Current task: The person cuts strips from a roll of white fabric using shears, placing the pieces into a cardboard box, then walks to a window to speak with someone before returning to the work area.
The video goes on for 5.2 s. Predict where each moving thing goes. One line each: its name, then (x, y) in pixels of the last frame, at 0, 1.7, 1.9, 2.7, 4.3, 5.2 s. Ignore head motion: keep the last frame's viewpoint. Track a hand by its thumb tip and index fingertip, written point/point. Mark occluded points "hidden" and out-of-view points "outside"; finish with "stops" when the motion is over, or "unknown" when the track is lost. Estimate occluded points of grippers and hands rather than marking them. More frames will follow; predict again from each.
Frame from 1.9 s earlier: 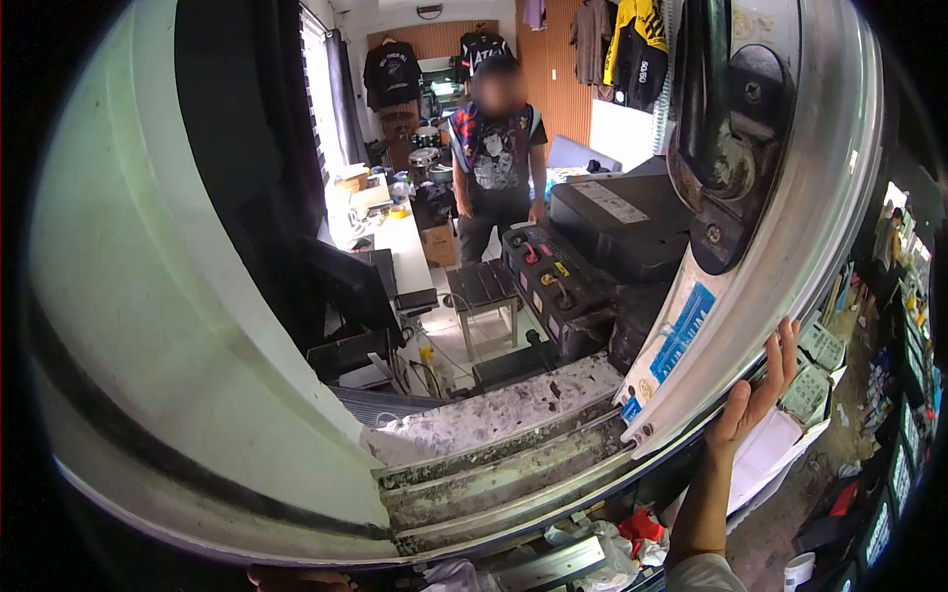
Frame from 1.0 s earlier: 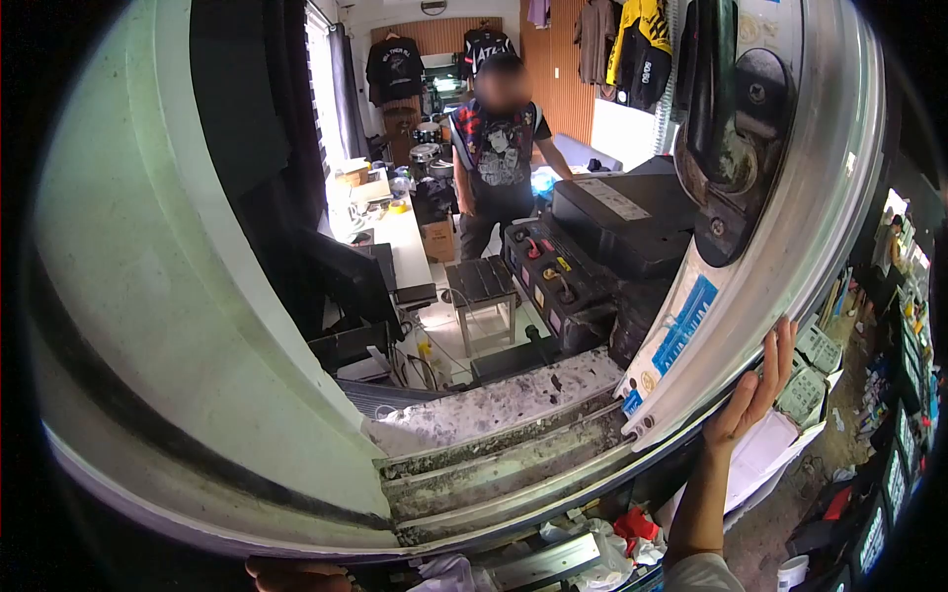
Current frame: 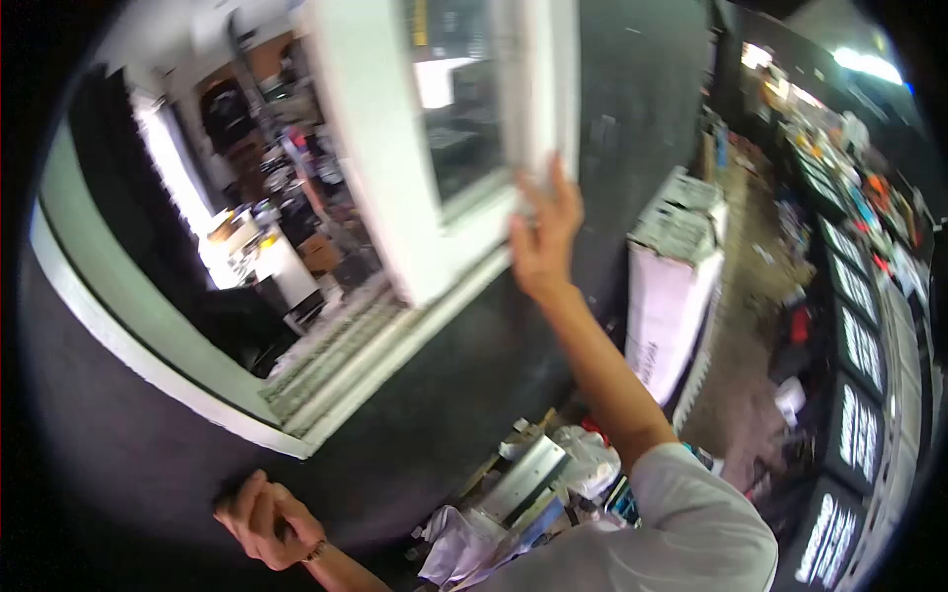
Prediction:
left hand: (268, 486)/(265, 484) (483, 507)/(482, 505) (576, 557)/(578, 555) (692, 448)/(691, 446) (738, 259)/(738, 261) (740, 181)/(741, 183)
right hand: (513, 214)/(525, 175) (699, 544)/(696, 534) (715, 569)/(715, 561) (769, 488)/(766, 485) (795, 250)/(794, 250) (787, 201)/(786, 201)

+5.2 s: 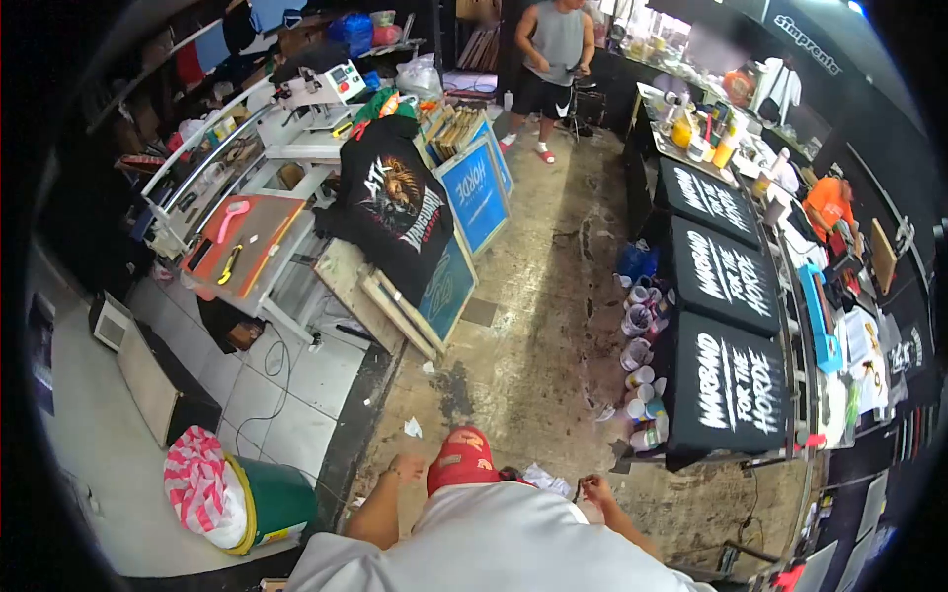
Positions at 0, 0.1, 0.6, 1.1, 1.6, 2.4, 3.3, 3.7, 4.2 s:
small thin metal tool: (581, 488) (587, 454) (597, 295) (592, 187) (577, 130) (539, 66) (454, 45) (428, 41) (392, 57)
left hand: (420, 460)/(424, 465) (422, 466)/(424, 471) (450, 287)/(448, 289) (484, 213)/(485, 216) (497, 154)/(496, 158) (489, 99)/(488, 101) (436, 112)/(438, 112) (434, 94)/(435, 95) (419, 93)/(419, 96)
right hand: (580, 480)/(578, 477) (584, 446)/(584, 446) (588, 282)/(589, 281) (590, 183)/(588, 183) (574, 128)/(572, 129) (536, 67)/(537, 65) (472, 49)/(473, 50) (427, 43)/(427, 43) (389, 58)/(389, 59)

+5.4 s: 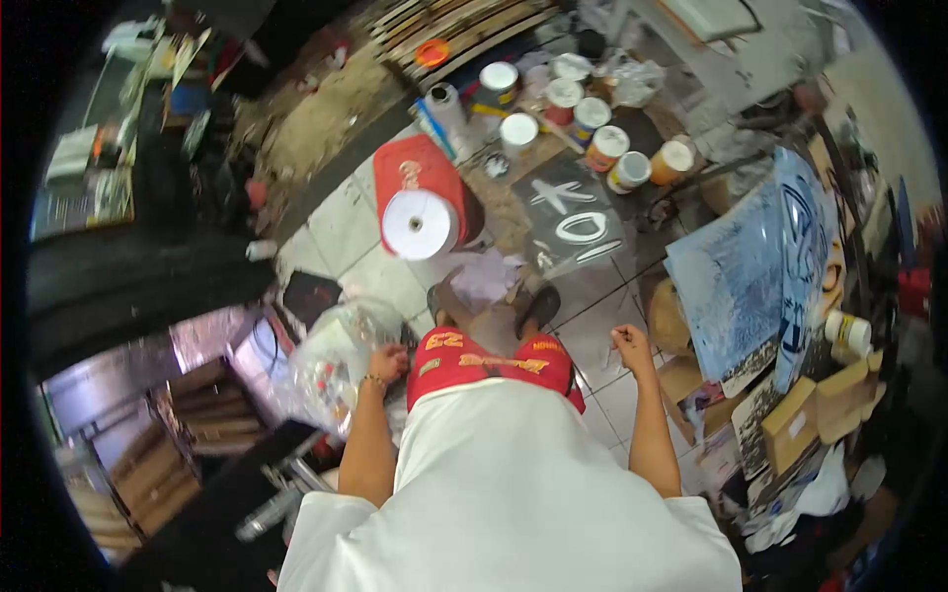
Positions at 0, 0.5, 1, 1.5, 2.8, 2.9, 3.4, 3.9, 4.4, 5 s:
small thin metal tool: (612, 348) (619, 380) hidden hidden (643, 366) (641, 369) (612, 360) (583, 351) (577, 340) hidden
left hand: (405, 351)/(406, 345) (417, 390)/(418, 384) (406, 390)/(408, 389) (396, 381)/(400, 383) (502, 453)/(500, 451) (510, 457)/(507, 454) (510, 451)/(511, 447) (479, 326)/(468, 310) (487, 282)/(483, 269) (491, 303)/(481, 286)
right hand: (614, 330)/(615, 331) (614, 364)/(616, 368) (554, 370)/(558, 373) (563, 374)/(564, 378) (636, 368)/(637, 365) (635, 368)/(636, 366) (614, 364)/(615, 363) (577, 348)/(581, 345) (569, 337)/(573, 336) (566, 354)/(570, 351)

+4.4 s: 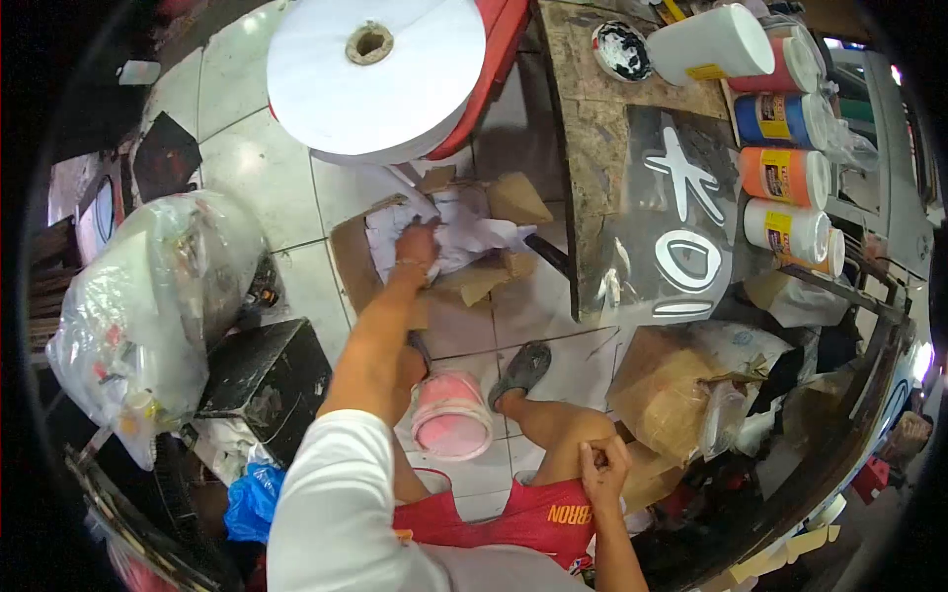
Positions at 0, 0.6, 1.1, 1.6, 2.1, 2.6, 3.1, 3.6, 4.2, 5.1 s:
small thin metal tool: (598, 456) hidden hidden hidden hidden (754, 560) (754, 558) hidden hidden hidden
left hand: (434, 242)/(435, 215) (440, 302)/(433, 258) (331, 420)/(323, 399) (367, 372)/(344, 352) (593, 479)/(573, 478) (569, 561)/(525, 547) (461, 587)/(432, 560) outside (187, 516)/(197, 507) (76, 364)/(86, 382)
right hand: (585, 443)/(591, 443) (573, 476)/(578, 468) (582, 548)/(583, 531) outside (675, 581)/(673, 573) (761, 557)/(756, 556) (760, 554)/(757, 557) (758, 542)/(753, 543) (672, 540)/(662, 536) (458, 366)/(467, 389)

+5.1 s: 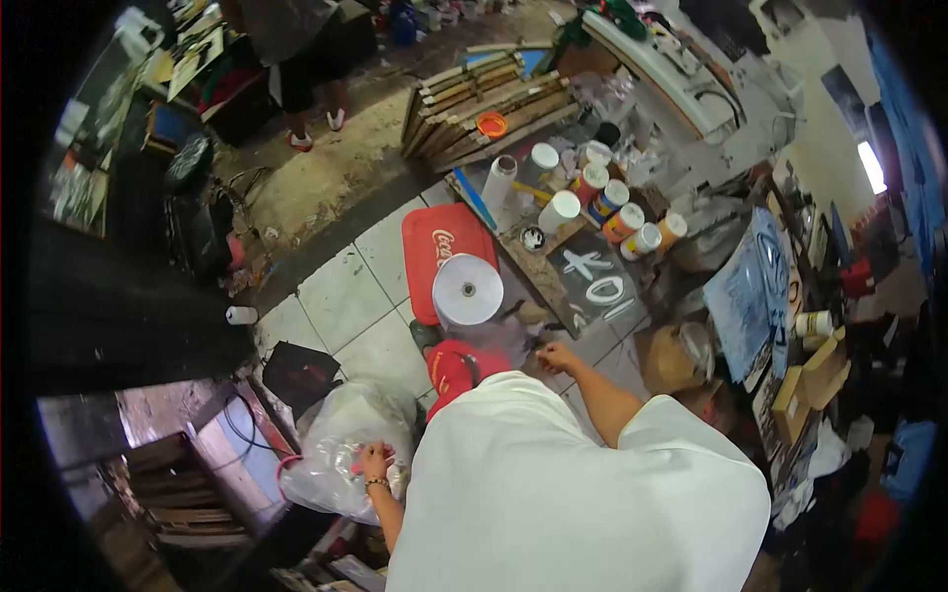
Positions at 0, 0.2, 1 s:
left hand: (378, 433)/(382, 443) (343, 406)/(347, 417) (312, 270)/(314, 287)
right hand: (533, 350)/(539, 356) (519, 343)/(520, 351) (462, 322)/(461, 332)

